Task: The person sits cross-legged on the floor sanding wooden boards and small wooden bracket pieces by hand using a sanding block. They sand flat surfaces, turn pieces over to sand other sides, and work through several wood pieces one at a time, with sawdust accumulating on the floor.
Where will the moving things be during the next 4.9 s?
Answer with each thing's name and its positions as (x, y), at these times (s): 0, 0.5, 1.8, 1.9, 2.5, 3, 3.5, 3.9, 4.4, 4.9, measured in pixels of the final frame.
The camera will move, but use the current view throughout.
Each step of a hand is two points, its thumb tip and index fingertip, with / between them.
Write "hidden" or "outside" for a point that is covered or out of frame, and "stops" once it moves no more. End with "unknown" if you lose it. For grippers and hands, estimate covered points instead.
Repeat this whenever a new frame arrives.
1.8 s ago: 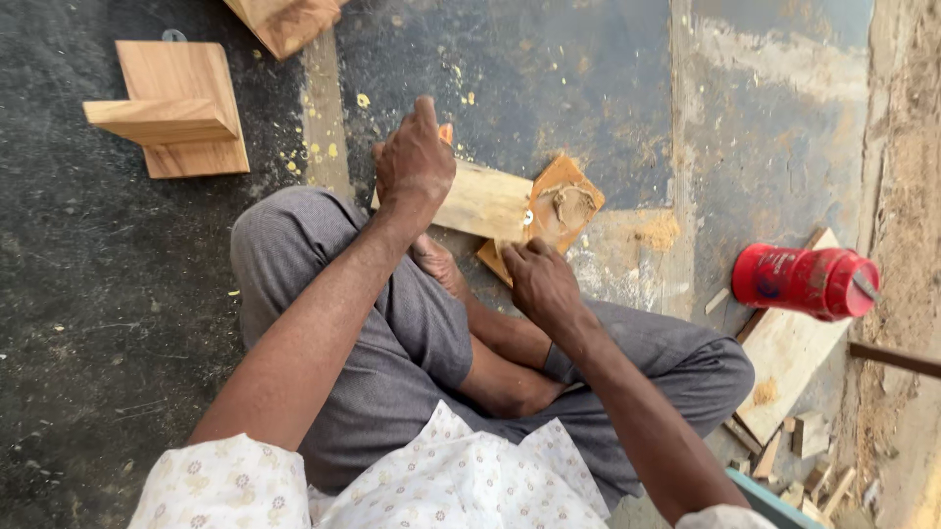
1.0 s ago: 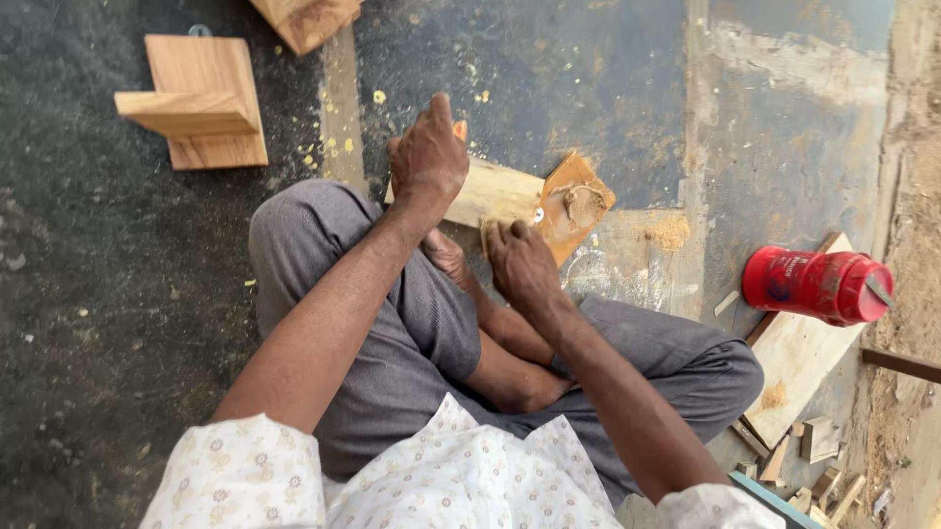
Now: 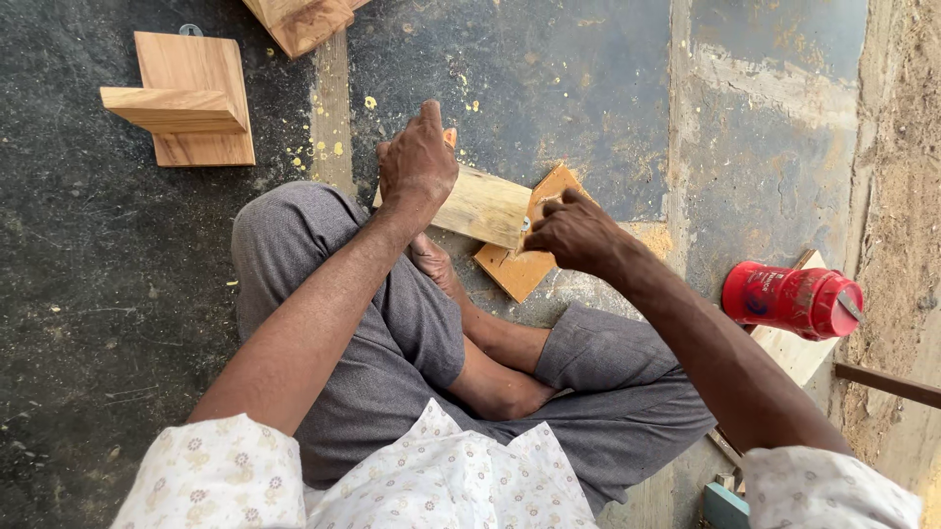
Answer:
pale L-shaped wooden bracket: (466, 201) (461, 202) (457, 182) (459, 182) (448, 197) (467, 191) (457, 216) (452, 223) (465, 200) (454, 202)
flat metal putty scraper: (528, 238) (502, 186) (466, 193) (476, 201) (468, 178) (454, 212) (460, 185) (455, 188) (535, 219) (472, 181)
left hand: (446, 143)/(430, 105) (450, 118)/(435, 118) (434, 110)/(422, 115) (434, 112)/(422, 117) (434, 112)/(428, 127) (440, 113)/(426, 116) (441, 111)/(428, 117) (442, 120)/(429, 123) (441, 111)/(430, 118) (433, 110)/(419, 114)
right hand: (551, 236)/(522, 243) (504, 197)/(497, 181) (451, 223)/(453, 211) (446, 223)/(449, 208) (459, 199)/(464, 213) (441, 228)/(445, 225) (468, 194)/(439, 203) (451, 211)/(430, 213) (542, 229)/(522, 234) (485, 193)/(468, 198)

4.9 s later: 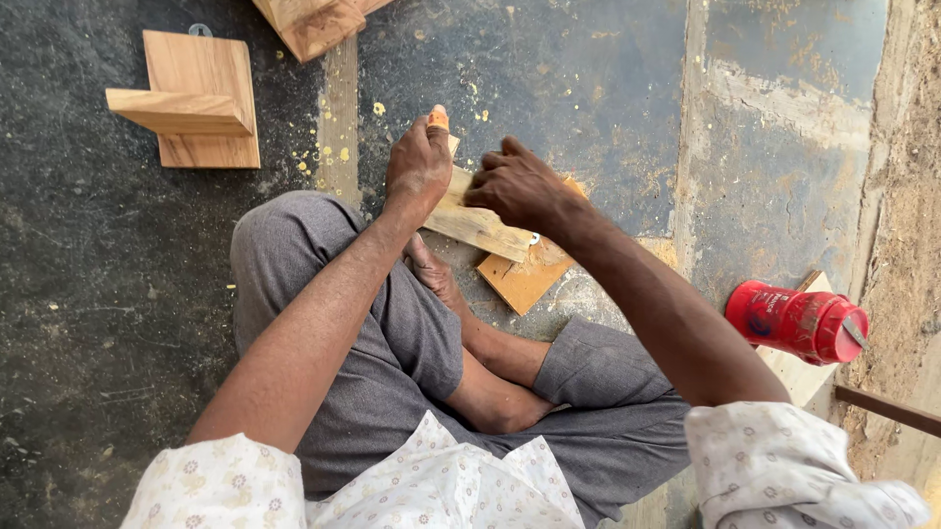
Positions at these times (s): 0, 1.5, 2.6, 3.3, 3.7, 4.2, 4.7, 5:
pale L-shaped wooden bracket: (459, 209) (462, 204) (466, 203) (459, 197) (464, 203) (443, 196) (419, 199) (437, 143)
flat metal putty scraper: (478, 188) (530, 265) (492, 247) (485, 222) (583, 253) (595, 300) (575, 277) (569, 270)
left hand: (442, 116)/(428, 118) (433, 113)/(422, 112) (439, 106)/(430, 111) (442, 104)/(428, 109) (438, 108)/(430, 116) (413, 81)/(407, 85) (483, 202)/(479, 188) (480, 117)/(476, 109)
right hand: (491, 201)/(473, 205) (514, 282)/(507, 249) (483, 255)/(477, 238) (495, 238)/(470, 237) (592, 269)/(571, 254) (618, 288)/(617, 268) (595, 272)/(595, 256) (587, 267)/(585, 251)

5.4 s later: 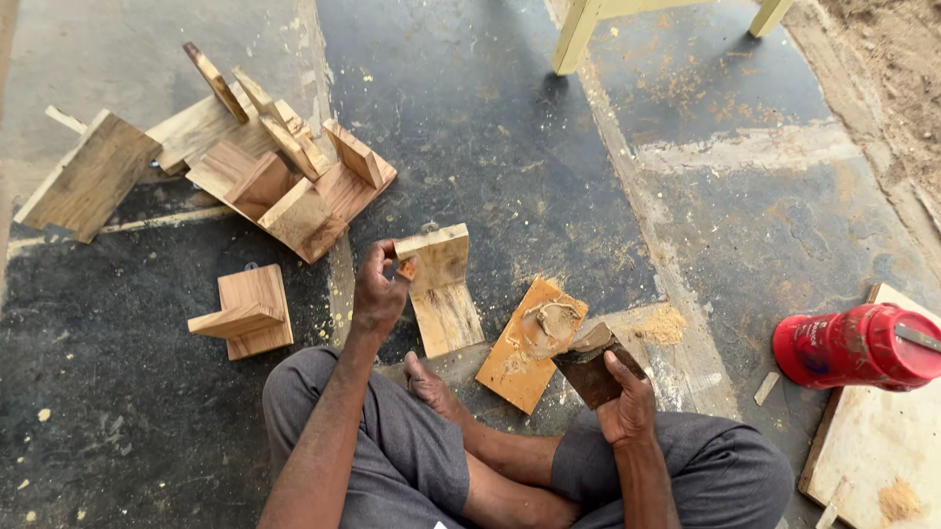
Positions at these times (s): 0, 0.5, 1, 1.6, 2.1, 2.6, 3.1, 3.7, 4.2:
pale L-shaped wooden bracket: (438, 282) (444, 294) (447, 284) (446, 289) (449, 289) (450, 286) (446, 284) (444, 304) (444, 307)
flat metal putty scraper: (595, 367) (594, 375) (595, 380) (506, 325) (494, 323) (598, 345) (593, 357) (485, 295) (483, 301)
left hand: (418, 262)/(400, 246) (448, 276)/(440, 229) (465, 252)/(454, 221) (490, 255)/(475, 224) (495, 254)/(480, 226) (495, 243)/(477, 219) (492, 239)/(471, 212) (506, 241)/(486, 219) (504, 237)/(486, 217)
right hand: (608, 357)/(602, 343) (605, 363)/(600, 349) (605, 369)/(603, 348) (513, 358)/(493, 333) (506, 328)/(490, 324) (602, 350)/(595, 339) (601, 361)/(585, 353) (483, 319)/(465, 305) (491, 311)/(468, 310)

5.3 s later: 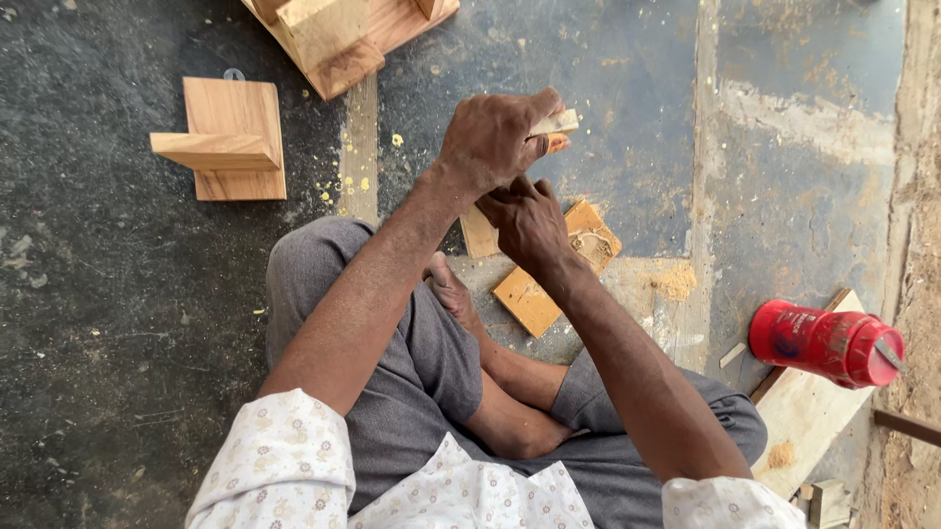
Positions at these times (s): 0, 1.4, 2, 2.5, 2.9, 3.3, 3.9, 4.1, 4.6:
pale L-shaped wooden bracket: (481, 209) (482, 203) (497, 192) (494, 195) (491, 204) (495, 198) stops
flat metal putty scraper: hidden hidden (532, 247) (538, 230) (531, 241) (525, 252) (534, 264) (541, 244) (513, 228)
right hand: (503, 213)/(479, 206) (505, 206)/(479, 193) (538, 258)/(513, 247) (541, 252)/(518, 232) (514, 190)/(487, 189) (529, 261)/(514, 260) (532, 270)/(516, 261) (550, 252)/(524, 239) (521, 235)/(497, 233)

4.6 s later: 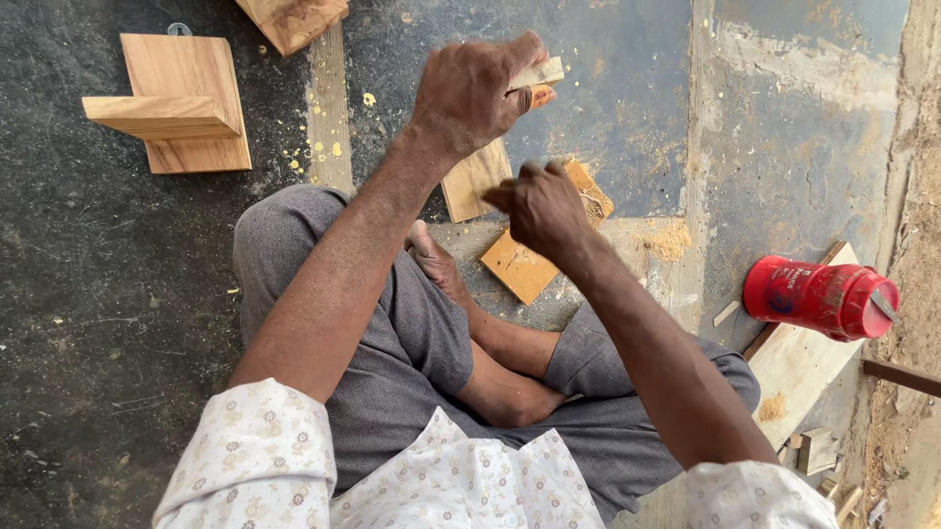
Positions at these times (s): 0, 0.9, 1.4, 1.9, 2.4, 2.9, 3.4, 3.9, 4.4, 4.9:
pale L-shaped wooden bracket: (478, 159) (486, 161) (472, 169) (476, 149) (456, 102) (458, 119) (486, 171) (489, 164) stops
flat metal putty scraper: (500, 193) (487, 229) (469, 185) (594, 263) (577, 280) (573, 280) (580, 220) (530, 182) (541, 177) (538, 175)
left hand: (550, 95)/(535, 59) (559, 81)/(547, 50) (558, 97)/(542, 62) (549, 83)/(533, 52) outside (472, 91)/(465, 16) (503, 172)/(499, 130) (497, 159)/(510, 124) stops
right hand: (509, 200)/(484, 199) (487, 224)/(469, 220) (487, 190)/(458, 192) (592, 257)/(589, 239) (588, 276)/(590, 258) (585, 273)/(586, 255) (560, 229)/(570, 206) (511, 222)/(501, 188) (533, 216)/(509, 186) (536, 209)/(513, 179)

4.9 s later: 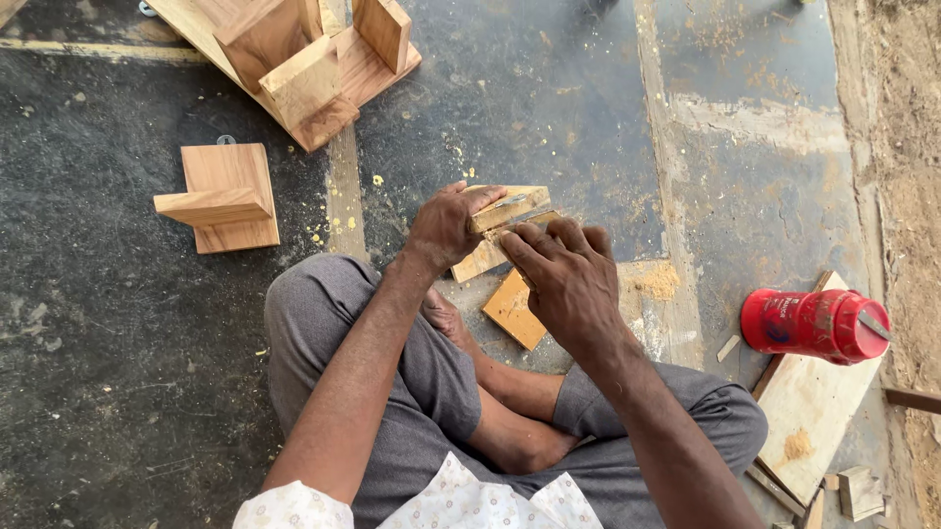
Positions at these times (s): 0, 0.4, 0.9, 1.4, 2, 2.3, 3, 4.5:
flat metal putty scraper: (526, 229) (525, 243) (551, 230) (556, 194) (556, 201) (525, 222) (515, 236) (502, 225)
right hand: (529, 259)/(505, 234) (539, 263)/(511, 240) (551, 254)/(536, 231) (570, 212)/(555, 185) (571, 218)/(553, 193) (537, 243)/(515, 212) (521, 252)/(513, 222) (523, 250)/(500, 223)

